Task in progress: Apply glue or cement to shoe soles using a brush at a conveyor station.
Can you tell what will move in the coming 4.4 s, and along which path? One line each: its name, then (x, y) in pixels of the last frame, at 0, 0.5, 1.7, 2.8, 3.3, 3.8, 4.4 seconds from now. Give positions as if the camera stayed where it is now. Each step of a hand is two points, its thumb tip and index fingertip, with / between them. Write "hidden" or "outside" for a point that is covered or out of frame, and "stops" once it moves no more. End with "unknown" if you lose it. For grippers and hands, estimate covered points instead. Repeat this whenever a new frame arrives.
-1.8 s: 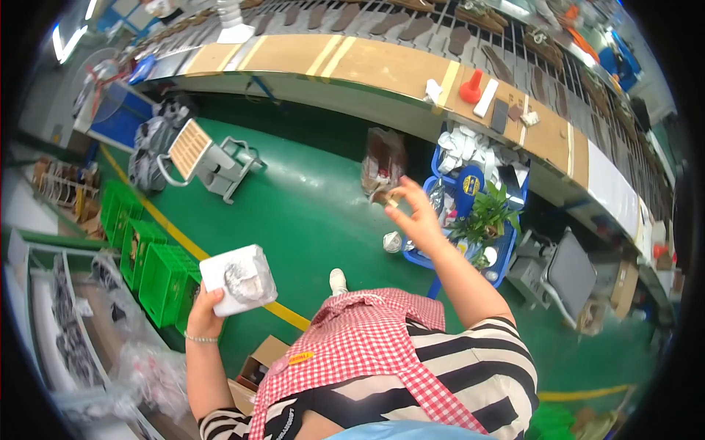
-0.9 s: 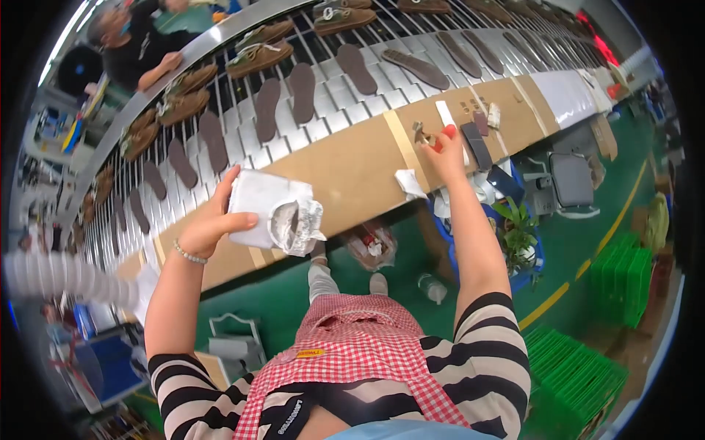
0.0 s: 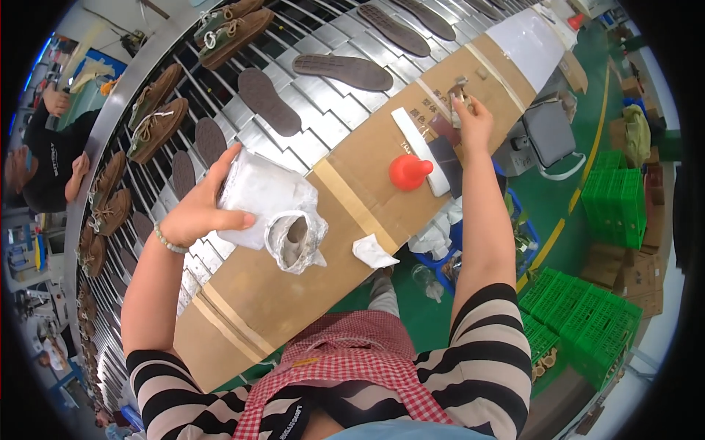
white plastic glue dispenser: (271, 209) (264, 218) (330, 205) (349, 183) stops
small glue brush: (459, 88) (465, 105) (463, 115) (470, 114) (434, 247) (341, 256) (336, 254)
brown rubber shoe sole: (269, 101) (269, 101) (269, 101) (265, 103) (227, 99) (267, 352) (234, 328)
left hand: (249, 221)/(239, 150) (245, 230)/(230, 161) (312, 227)/(333, 133) (282, 122)/(293, 104) (233, 118)/(217, 88) (240, 325)/(285, 322) (212, 317)/(233, 297)
right hand: (453, 100)/(466, 96) (456, 120)/(473, 117) (406, 183)/(407, 167) (469, 124)/(481, 120) (458, 251)/(469, 225) (382, 236)/(382, 213) (373, 234)/(370, 212)

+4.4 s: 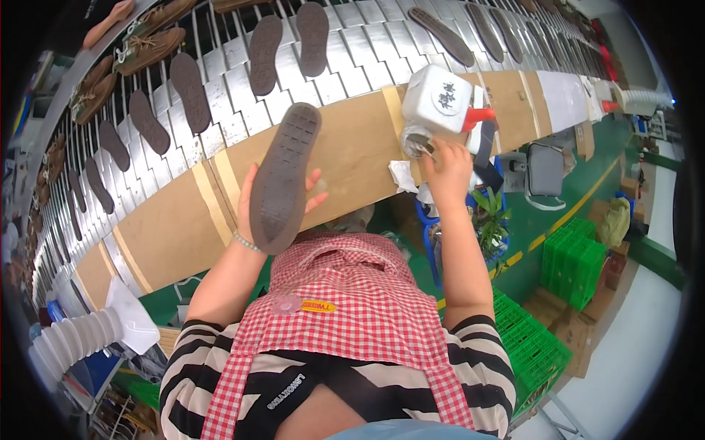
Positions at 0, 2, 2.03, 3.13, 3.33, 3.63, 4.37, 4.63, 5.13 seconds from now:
small glue brush: (424, 145) (292, 328) (292, 329) (371, 307) (368, 337) (390, 313) (413, 256) (439, 247) (419, 262)
brown rubber shoe sole: (284, 178) (353, 171) (354, 170) (345, 169) (352, 171) (362, 177) (369, 208) (363, 200) (353, 197)
left hand: (256, 162)/(296, 148) (339, 143)/(393, 135) (339, 143)/(394, 135) (310, 162)/(382, 123) (323, 159)/(388, 140) (339, 178)/(392, 156) (328, 167)/(396, 178) (324, 163)/(397, 170) (305, 166)/(381, 170)
right hand: (427, 157)/(435, 139) (368, 277)/(350, 272) (369, 278)/(351, 272) (403, 251)/(416, 220) (401, 264)/(415, 236) (411, 246)/(433, 212) (411, 212)/(424, 178) (433, 209)/(461, 176) (415, 221)/(435, 188)

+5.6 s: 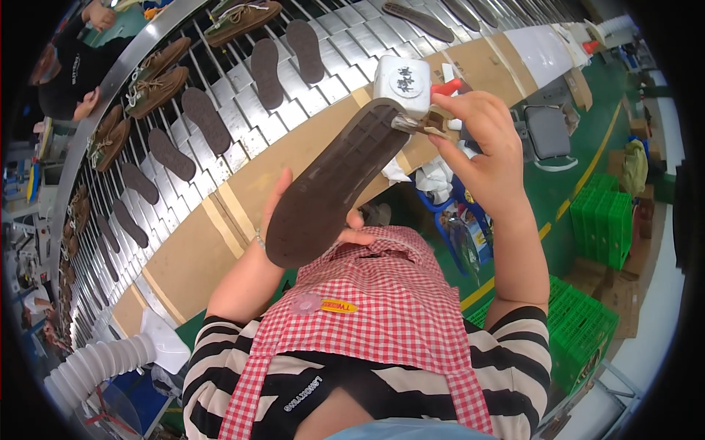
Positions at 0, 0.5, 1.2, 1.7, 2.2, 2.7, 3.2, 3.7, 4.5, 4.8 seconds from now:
small glue brush: (422, 124) (369, 154) (400, 134) (424, 112) (419, 193) (421, 184) (428, 203) (406, 154) (419, 155) (324, 199)
brown rubber shoe sole: (334, 183) (341, 191) (335, 177) (322, 173) (347, 42) (363, 24) stops
brown rubber shoe sole: (305, 51) (305, 51) (305, 51) (305, 51) (305, 51) (305, 51) (307, 49) (208, 115) (244, 200) (271, 199)
left hand: (279, 165)/(348, 162) (291, 167)/(365, 169) (289, 168)/(355, 155) (273, 160)/(339, 144) (324, 30)/(340, 27) (282, 81)/(269, 62) (315, 65)/(302, 49) (200, 131)/(211, 89) (221, 193)/(241, 173) (254, 188)/(280, 169)
right hand: (439, 137)/(440, 100) (389, 170)/(388, 131) (408, 149)/(431, 124) (425, 128)/(439, 100) (414, 202)/(435, 176) (423, 196)/(439, 169) (427, 226)/(449, 202) (411, 161)/(420, 142) (420, 163)/(427, 144) (358, 211)/(334, 177)

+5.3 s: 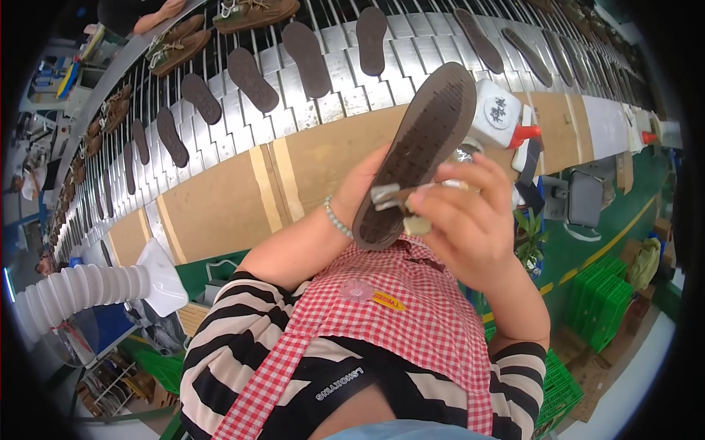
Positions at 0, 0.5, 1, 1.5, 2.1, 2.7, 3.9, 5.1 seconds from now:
small glue brush: (400, 205) (387, 228) (434, 222) (420, 234) (454, 198) (477, 164) (371, 211) (379, 221)
brown rubber shoe sole: (416, 154) (417, 151) (414, 155) (419, 159) (426, 171) (335, 160) (396, 151) (398, 157)
left hand: (387, 139)/(428, 142) (413, 131)/(456, 136) (402, 125)/(451, 122) (392, 126)/(451, 133) (399, 147)/(450, 148) (290, 132)/(317, 117) (379, 135)/(414, 116) (392, 135)/(436, 134)
right hand: (435, 219)/(422, 193) (418, 243)/(404, 225) (456, 246)/(464, 210) (437, 248)/(456, 214) (465, 219)/(486, 192) (479, 174)/(492, 159) (402, 233)/(391, 209) (406, 257)/(393, 244)

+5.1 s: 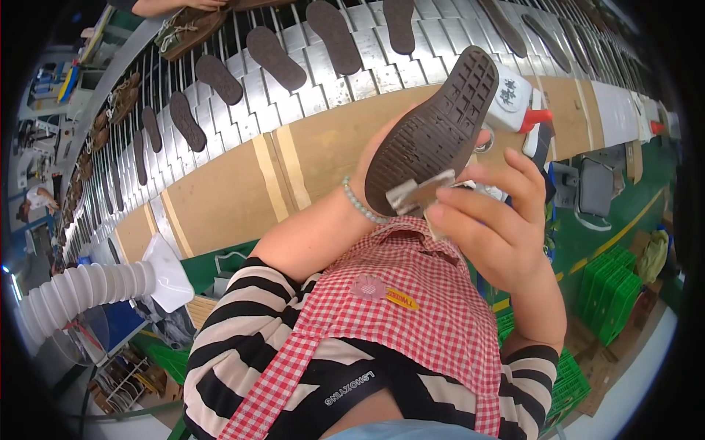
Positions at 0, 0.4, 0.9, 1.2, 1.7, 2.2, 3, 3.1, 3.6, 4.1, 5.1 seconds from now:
small glue brush: (420, 195) (422, 209) (485, 175) (508, 151) (434, 178) (430, 197) (505, 186) (512, 182) (514, 204) (497, 156) (513, 192)
brown rubber shoe sole: (432, 132) (426, 96) (451, 105) (461, 112) (444, 93) (431, 84) (463, 5) (471, 12) (486, 35) stops
brown rubber shoe sole: (400, 23) (400, 23) (400, 23) (400, 23) (400, 23) (400, 23) (400, 23) (400, 23) (398, 14) (317, 47) (386, 165)
left hand: (425, 110)/(468, 110) (411, 86)/(446, 67) (428, 97)/(465, 83) (445, 120)/(469, 98) (386, 64)/(442, 54) (375, 68)/(430, 53) (436, 8)/(440, 6) (439, 13)/(437, 14) (398, 30)/(392, 11) (297, 21)/(342, 13) (373, 146)/(422, 142)
right hand: (447, 232)/(437, 217) (437, 232)/(459, 186) (479, 203)/(508, 167) (507, 178)/(537, 145) (452, 210)/(450, 195) (450, 217)/(463, 174) (502, 207)/(533, 179) (505, 202)/(534, 174) (508, 219)/(535, 200) (500, 167)/(515, 149) (517, 211)/(541, 175)

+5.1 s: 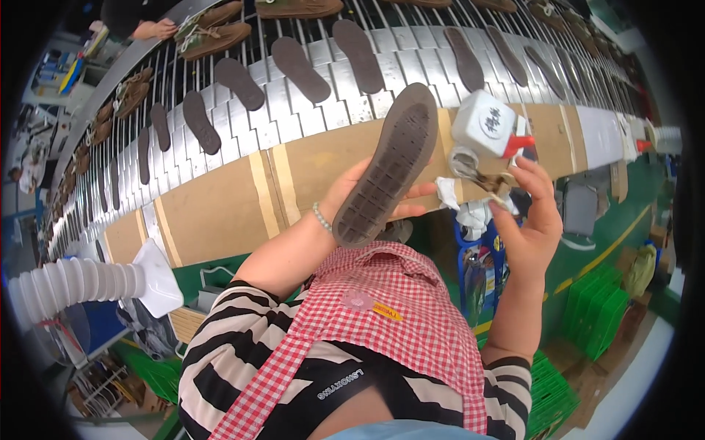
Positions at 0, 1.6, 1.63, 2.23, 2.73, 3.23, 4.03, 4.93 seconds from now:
small glue brush: (490, 184) (401, 256) (403, 253) (433, 225) (492, 179) (472, 177) (472, 207) (354, 254)
brown rubber shoe sole: (387, 165) (400, 162) (401, 162) (409, 169) (403, 179) (326, 175) (365, 172) (385, 170)
left hand: (376, 150)/(416, 149) (390, 132)/(443, 127) (390, 132)/(443, 127) (395, 149)/(446, 150) (386, 159)/(439, 164) (290, 145)/(316, 131) (343, 148)/(388, 139) (372, 148)/(414, 136)
right hand: (495, 201)/(512, 168) (411, 277)/(435, 239) (410, 277)/(433, 238) (442, 247)/(465, 215) (492, 200)/(515, 172) (475, 186)/(485, 169) (473, 221)/(499, 180) (386, 273)/(369, 255)

